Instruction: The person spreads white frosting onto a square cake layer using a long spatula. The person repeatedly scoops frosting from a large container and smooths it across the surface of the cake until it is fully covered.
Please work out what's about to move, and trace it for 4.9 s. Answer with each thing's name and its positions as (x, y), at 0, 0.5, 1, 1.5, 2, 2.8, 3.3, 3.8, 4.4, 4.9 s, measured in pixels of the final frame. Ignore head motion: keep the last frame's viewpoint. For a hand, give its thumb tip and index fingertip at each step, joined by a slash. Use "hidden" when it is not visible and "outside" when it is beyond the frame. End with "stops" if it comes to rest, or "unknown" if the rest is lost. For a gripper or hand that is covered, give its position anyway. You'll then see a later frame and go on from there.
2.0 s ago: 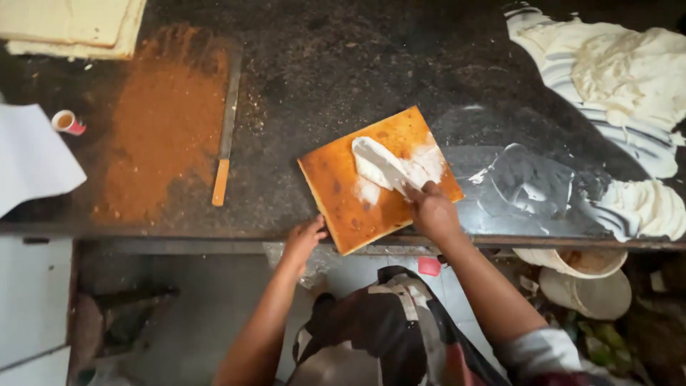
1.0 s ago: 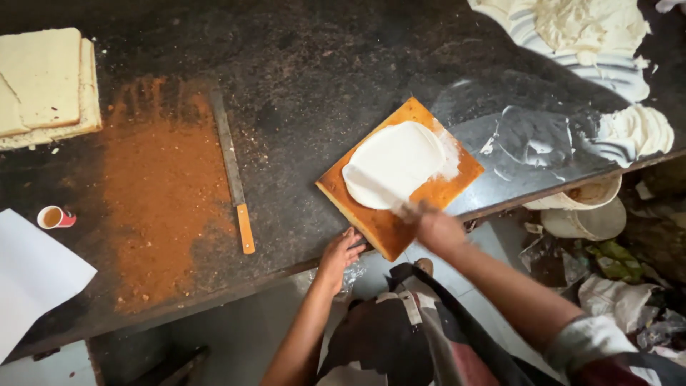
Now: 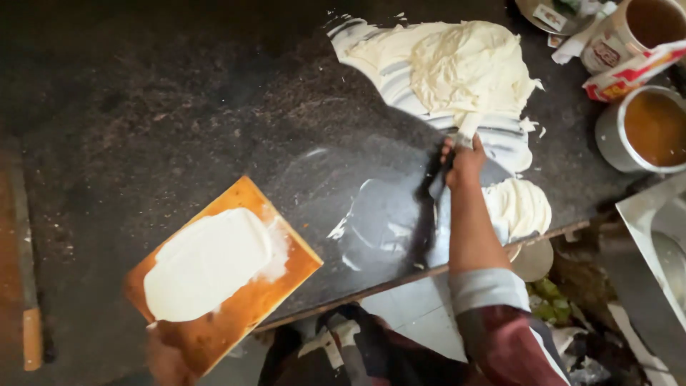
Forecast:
square sponge cake layer: (223, 277) (223, 277) (223, 277) (223, 277) (223, 277) (223, 277) (217, 287) (224, 248) (225, 265) (225, 265)
long metal spatula with black handle: (460, 145) (503, 101) (274, 308) (237, 341) (266, 315) (281, 305) (337, 280) (270, 152) (305, 291) (293, 307)
left hand: (176, 321)/(165, 314) (170, 339)/(165, 327) (181, 348)/(174, 330) (173, 363)/(180, 338) (171, 363)/(182, 337) (156, 355)/(167, 334) (117, 278)/(135, 265) (196, 330)/(205, 320) (138, 319)/(142, 305) (117, 308)/(121, 294)
right hand: (460, 144)/(472, 130) (493, 115)/(513, 91) (303, 321)/(287, 306) (258, 357)/(248, 337) (273, 339)/(269, 324) (288, 345)/(281, 320) (321, 297)/(327, 284) (276, 179)/(273, 152) (331, 308)/(323, 287) (309, 329)/(300, 308)

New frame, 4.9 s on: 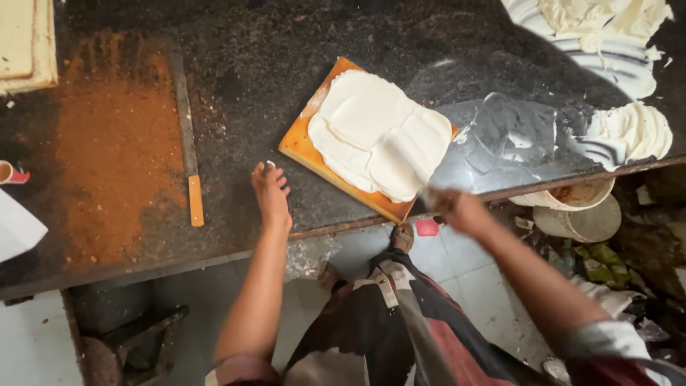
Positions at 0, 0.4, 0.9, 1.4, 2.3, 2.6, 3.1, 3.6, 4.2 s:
square sponge cake layer: (368, 140) (372, 138) (385, 115) (380, 133) stops
long metal spatula with black handle: (421, 187) (476, 149) (462, 28) (463, 148) (456, 148) (567, 136) (584, 47) (599, 48) (446, 142)
left hand: (270, 168)/(263, 164) (286, 123)/(277, 112) (342, 195)/(331, 196) (339, 196)/(332, 196) (319, 220)/(319, 212) (330, 213)/(327, 200) (453, 154)/(456, 144) (366, 183)/(342, 177) (333, 192)/(338, 189)
right hand: (436, 207)/(428, 188) (464, 158)/(469, 142) (473, 55)/(477, 26) (479, 166)/(480, 158) (466, 168)/(470, 156) (559, 143)/(571, 127) (583, 52)/(582, 47) (597, 64)/(606, 46) (450, 172)/(446, 156)

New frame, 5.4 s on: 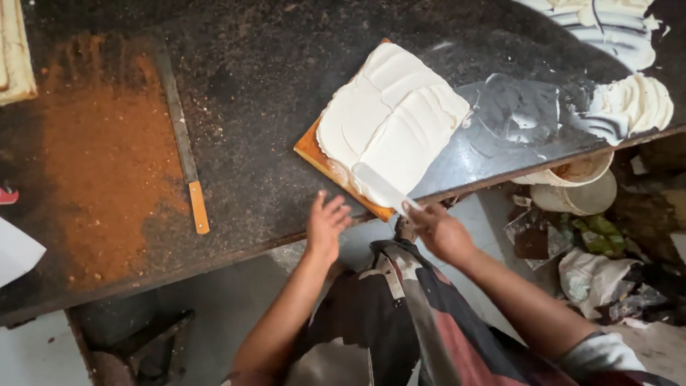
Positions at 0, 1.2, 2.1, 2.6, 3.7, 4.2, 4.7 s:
square sponge cake layer: (384, 129) (384, 129) (384, 129) (384, 129) (381, 92) (392, 109) (390, 113)
long metal spatula with black handle: (400, 199) (470, 152) (429, 176) (416, 195) (471, 19) (491, 139) (483, 139)
left hand: (317, 194)/(323, 188) (364, 192)/(357, 187) (359, 199)/(353, 191) (351, 196)/(349, 189) (321, 148)/(299, 149) (376, 192)/(335, 166) (371, 198)/(333, 169)
right hand: (424, 220)/(414, 205) (492, 171)/(487, 150) (448, 192)/(442, 174) (436, 216)/(429, 199) (464, 41)/(460, 24) (503, 170)/(504, 147) (486, 166)/(489, 146)

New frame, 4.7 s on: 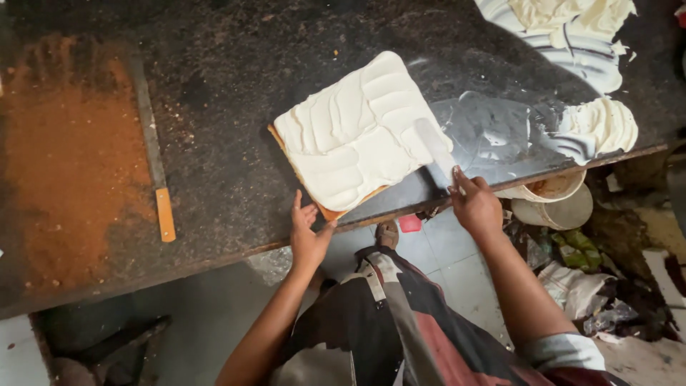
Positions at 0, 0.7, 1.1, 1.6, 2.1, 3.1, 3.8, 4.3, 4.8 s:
long metal spatula with black handle: (447, 166) (346, 212) (332, 220) (329, 224) (403, 171) (366, 168) (386, 144) (320, 164) (362, 153)
left hand: (335, 222)/(297, 192) (324, 227)/(290, 192) (321, 226)/(287, 191) (318, 227)/(290, 192) (315, 226)/(297, 193) (307, 215)/(287, 189) stops
right hand: (450, 193)/(453, 173) (364, 241)/(362, 221) (345, 242)/(347, 222) (337, 249)/(335, 226) (408, 198)/(407, 174) (381, 192)/(371, 177) (384, 156)/(389, 142) (324, 182)/(323, 166) (359, 175)/(357, 153)

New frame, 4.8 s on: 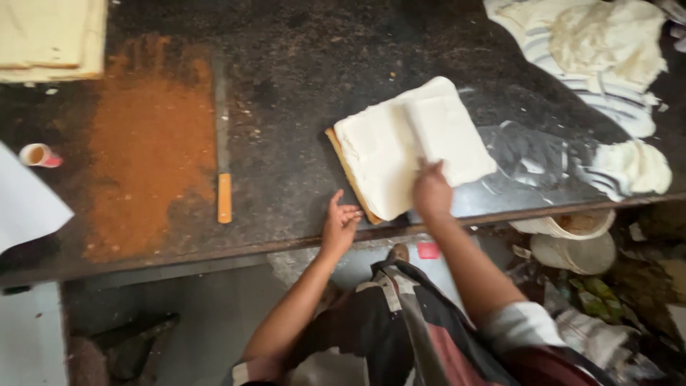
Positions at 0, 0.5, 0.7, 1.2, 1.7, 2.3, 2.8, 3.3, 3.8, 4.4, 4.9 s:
long metal spatula with black handle: (422, 155) (381, 163) (380, 162) (450, 133) (559, 115) (631, 157) (498, 94) (394, 135) (390, 139) (399, 139) (409, 150)
left hand: (359, 215)/(343, 191) (359, 215)/(346, 190) (358, 216)/(346, 189) (357, 211)/(341, 190) (518, 187)/(496, 173) (608, 171)/(588, 177) (500, 170)/(487, 167) (371, 215)/(340, 200) stops
right hand: (417, 175)/(418, 155) (387, 187)/(381, 164) (386, 183)/(381, 161) (452, 153)/(451, 134) (552, 120)/(550, 123) outside (490, 123)/(488, 113) (407, 147)/(404, 140) (403, 146)/(400, 140) (415, 151)/(411, 145) (429, 151)/(427, 149)

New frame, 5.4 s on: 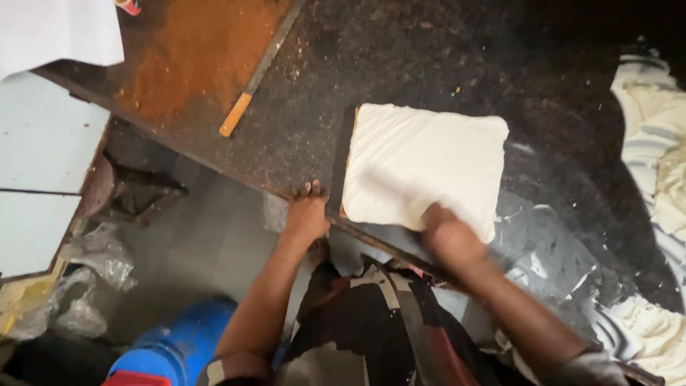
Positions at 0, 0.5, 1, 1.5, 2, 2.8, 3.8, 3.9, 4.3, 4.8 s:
long metal spatula with black handle: (416, 202) (492, 166) (504, 169) (467, 210) (455, 234) (475, 237) (515, 252) (512, 261) (528, 269) (636, 289)
right hand: (435, 214)/(435, 211) (481, 190)/(485, 189) (486, 202)/(490, 203) (482, 228)/(480, 223) (484, 243)/(484, 238) (497, 254)/(499, 246) (522, 277)/(523, 276) (524, 288)/(525, 276) (534, 293)/(539, 282) (598, 311)/(600, 310)

